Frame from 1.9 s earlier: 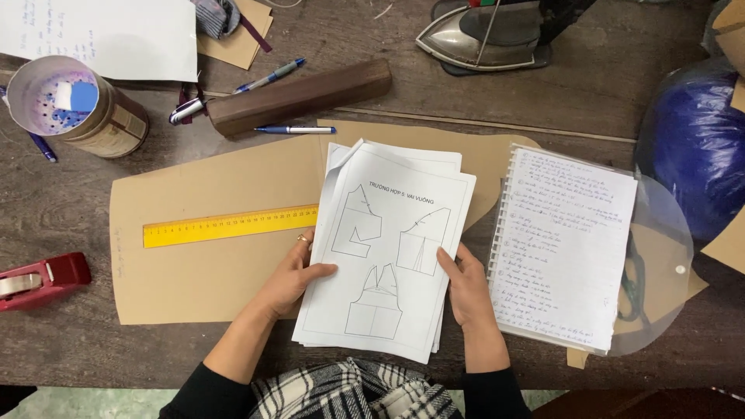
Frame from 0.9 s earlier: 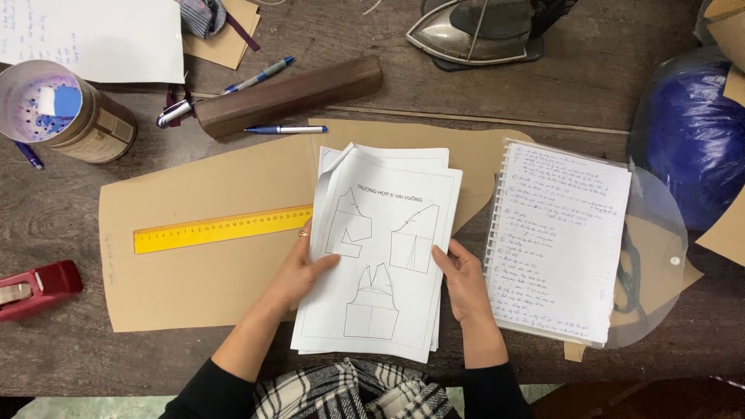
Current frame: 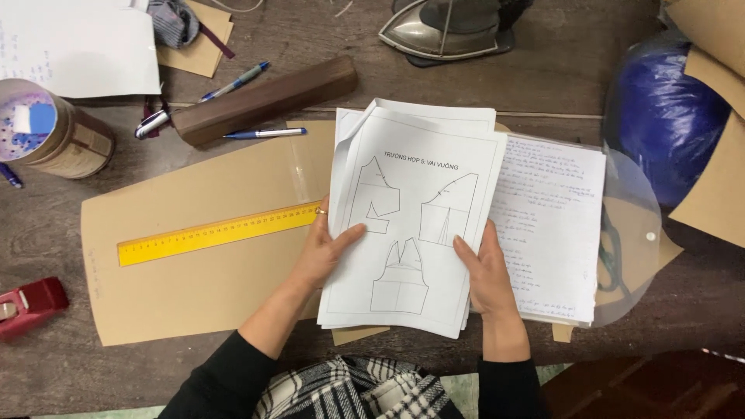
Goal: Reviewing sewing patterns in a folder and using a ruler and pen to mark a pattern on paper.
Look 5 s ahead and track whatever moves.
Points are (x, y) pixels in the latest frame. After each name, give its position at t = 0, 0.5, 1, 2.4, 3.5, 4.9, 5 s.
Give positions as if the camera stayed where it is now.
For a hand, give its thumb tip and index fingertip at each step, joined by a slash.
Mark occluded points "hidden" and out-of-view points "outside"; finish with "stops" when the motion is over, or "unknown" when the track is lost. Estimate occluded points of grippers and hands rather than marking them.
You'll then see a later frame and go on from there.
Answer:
stapled printed pattern sheets: (411, 219) (475, 234) (543, 242) (525, 238) stops
left hand: (361, 227)/(338, 193) (397, 246)/(395, 211) (274, 236)/(281, 228) (282, 227)/(268, 211) stops
right hand: (460, 236)/(470, 210) (532, 251)/(539, 234) (598, 250)/(608, 241) (577, 246)/(585, 237) (579, 247)/(582, 244) stops

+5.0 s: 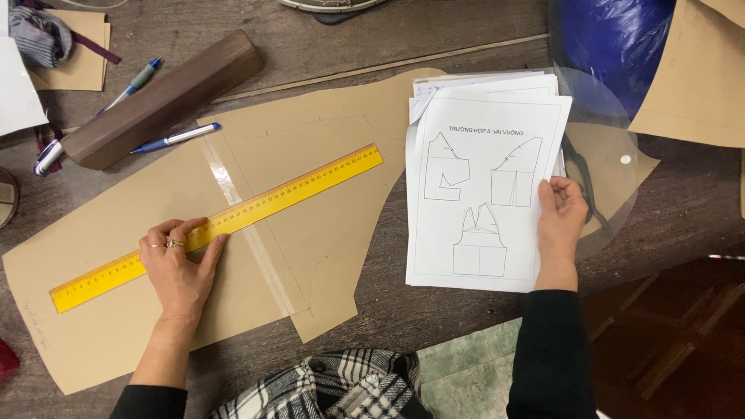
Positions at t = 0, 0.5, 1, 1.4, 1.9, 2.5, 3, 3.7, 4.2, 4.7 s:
right hand: (544, 182)/(547, 182) (544, 182)/(547, 182) (544, 183)/(547, 182) (544, 183)/(546, 182) (544, 183)/(547, 183) (543, 183)/(547, 182) (542, 184)/(547, 181) (393, 155)/(385, 149) (205, 146)/(194, 139) (178, 146)/(166, 142)

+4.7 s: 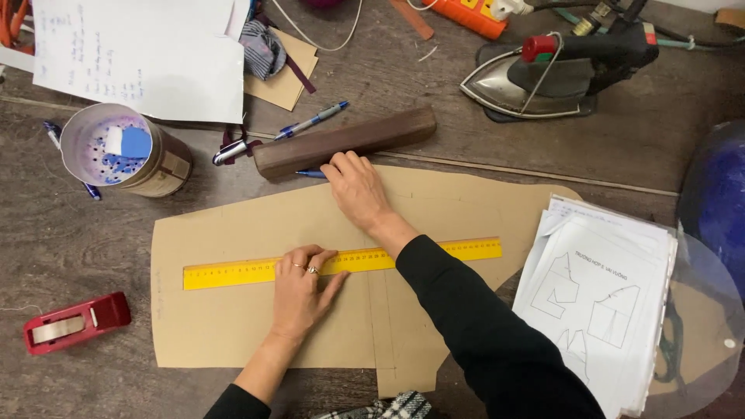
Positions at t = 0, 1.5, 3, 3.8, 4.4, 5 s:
yellow ruler: (345, 262) (345, 262) (304, 267) (327, 312) (343, 298) (343, 298)
blue and silver pen: (325, 175) (418, 229) (295, 233) (295, 233) (299, 235) (274, 230)
blue pen with grey grip: (312, 120) (312, 120) (353, 61) (487, 268) stops
left hand: (343, 273)/(334, 253) (333, 283)/(319, 264) (293, 282)/(285, 257) (309, 312)/(309, 301) (311, 257)/(308, 238) (307, 210)/(306, 201)
right hand: (333, 178)/(325, 171) (416, 249)/(411, 224) (367, 101)/(371, 92) (478, 258)/(483, 253) (484, 261)/(487, 248) (483, 262)/(483, 250)

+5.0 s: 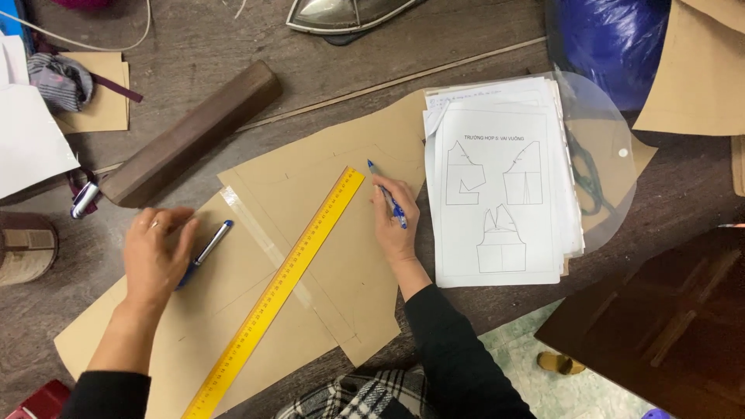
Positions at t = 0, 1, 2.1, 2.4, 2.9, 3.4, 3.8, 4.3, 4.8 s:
blue pen with grey grip: (389, 194) (389, 195) (345, 193) (342, 191) (346, 190) (345, 188) (345, 187) (312, 200) (310, 197)
left hand: (194, 221)/(188, 214) (251, 224)/(243, 201) (250, 222)/(243, 197) stops
right hand: (378, 190)/(374, 179) (378, 190)/(373, 179) (339, 185)/(336, 174) (340, 183)/(338, 171) (343, 181)/(342, 170) (342, 181)/(340, 170) (344, 179)/(342, 167) (306, 192)/(299, 183) (303, 192)/(296, 183)

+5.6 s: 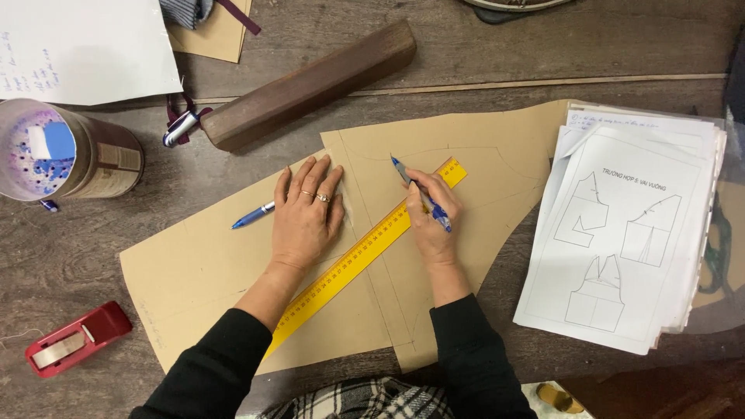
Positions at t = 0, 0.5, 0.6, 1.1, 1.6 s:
yellow ruler: (356, 261) (356, 261) (356, 261) (336, 279) (316, 300)
blue pen with grey grip: (421, 194) (434, 186) (441, 179) (420, 198) (387, 257)
left hand: (339, 197)/(341, 168) (340, 197)/(343, 168) (341, 198)/(342, 168) (350, 294)/(337, 259) (320, 290)/(322, 288)
right hand: (412, 185)/(407, 172) (425, 180)/(422, 160) (427, 174)/(423, 154) (393, 218)/(395, 190) (366, 278)/(369, 256)

